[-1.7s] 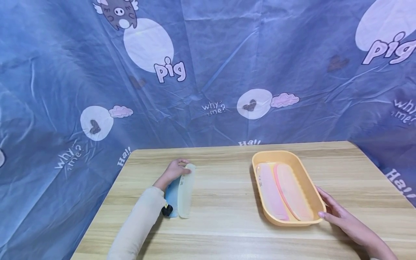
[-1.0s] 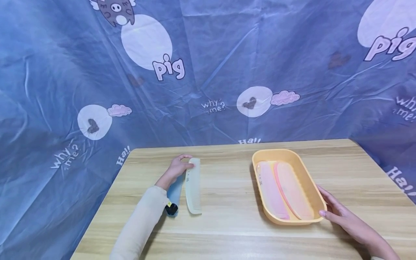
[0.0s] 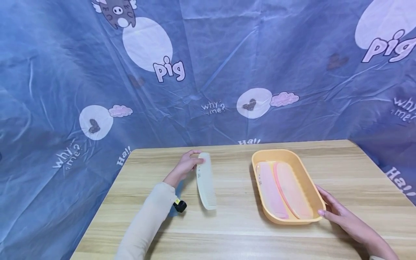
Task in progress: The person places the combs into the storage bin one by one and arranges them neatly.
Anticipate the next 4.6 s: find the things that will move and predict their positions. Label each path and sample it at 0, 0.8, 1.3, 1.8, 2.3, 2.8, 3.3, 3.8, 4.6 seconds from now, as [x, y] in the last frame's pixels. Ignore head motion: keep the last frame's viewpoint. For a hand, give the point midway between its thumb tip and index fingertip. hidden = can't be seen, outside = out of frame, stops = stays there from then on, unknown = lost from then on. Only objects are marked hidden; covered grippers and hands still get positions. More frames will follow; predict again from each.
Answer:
pale green comb: [205, 181] [219, 178] [226, 178] [234, 177] [244, 176] [252, 176] [262, 176] [272, 178] [291, 183]
left hand: [207, 157] [222, 153] [229, 152] [237, 151] [245, 150] [253, 150] [263, 150] [272, 152] [287, 154]

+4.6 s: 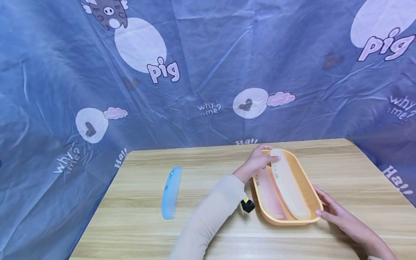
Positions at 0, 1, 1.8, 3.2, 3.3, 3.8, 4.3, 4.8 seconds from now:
left hand: [283, 154] [288, 161] [288, 165] [282, 158] [280, 158] [272, 156] [256, 156] [235, 157]

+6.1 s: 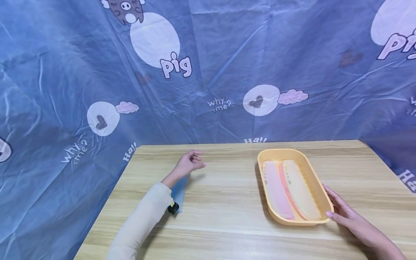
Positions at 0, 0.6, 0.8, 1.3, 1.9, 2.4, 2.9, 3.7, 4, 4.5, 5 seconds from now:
blue comb: [179, 190] [179, 190] [179, 190] [179, 190] [178, 189] [177, 188] [179, 188] [182, 186] [182, 184] [184, 180] [190, 179]
left hand: [207, 160] [192, 160] [188, 162] [186, 167] [187, 169] [187, 169] [188, 169] [187, 168] [187, 166] [187, 161] [190, 157]

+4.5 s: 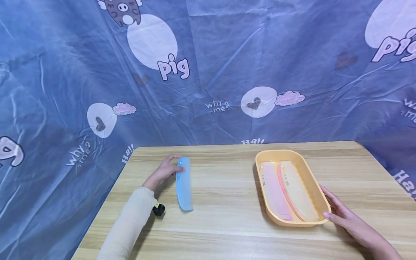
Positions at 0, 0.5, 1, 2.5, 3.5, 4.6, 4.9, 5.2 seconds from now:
blue comb: [184, 183] [188, 180] [197, 175] [228, 172] [257, 173] [272, 180] [276, 184] [276, 185]
left hand: [185, 164] [188, 160] [197, 154] [229, 150] [258, 149] [269, 155] [272, 159] [273, 160]

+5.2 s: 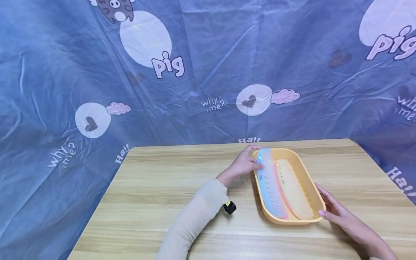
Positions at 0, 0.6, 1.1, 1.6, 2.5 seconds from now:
left hand: [268, 158] [268, 160] [263, 158] [256, 157] [236, 159]
right hand: [324, 199] [324, 199] [325, 199] [325, 199] [318, 187]

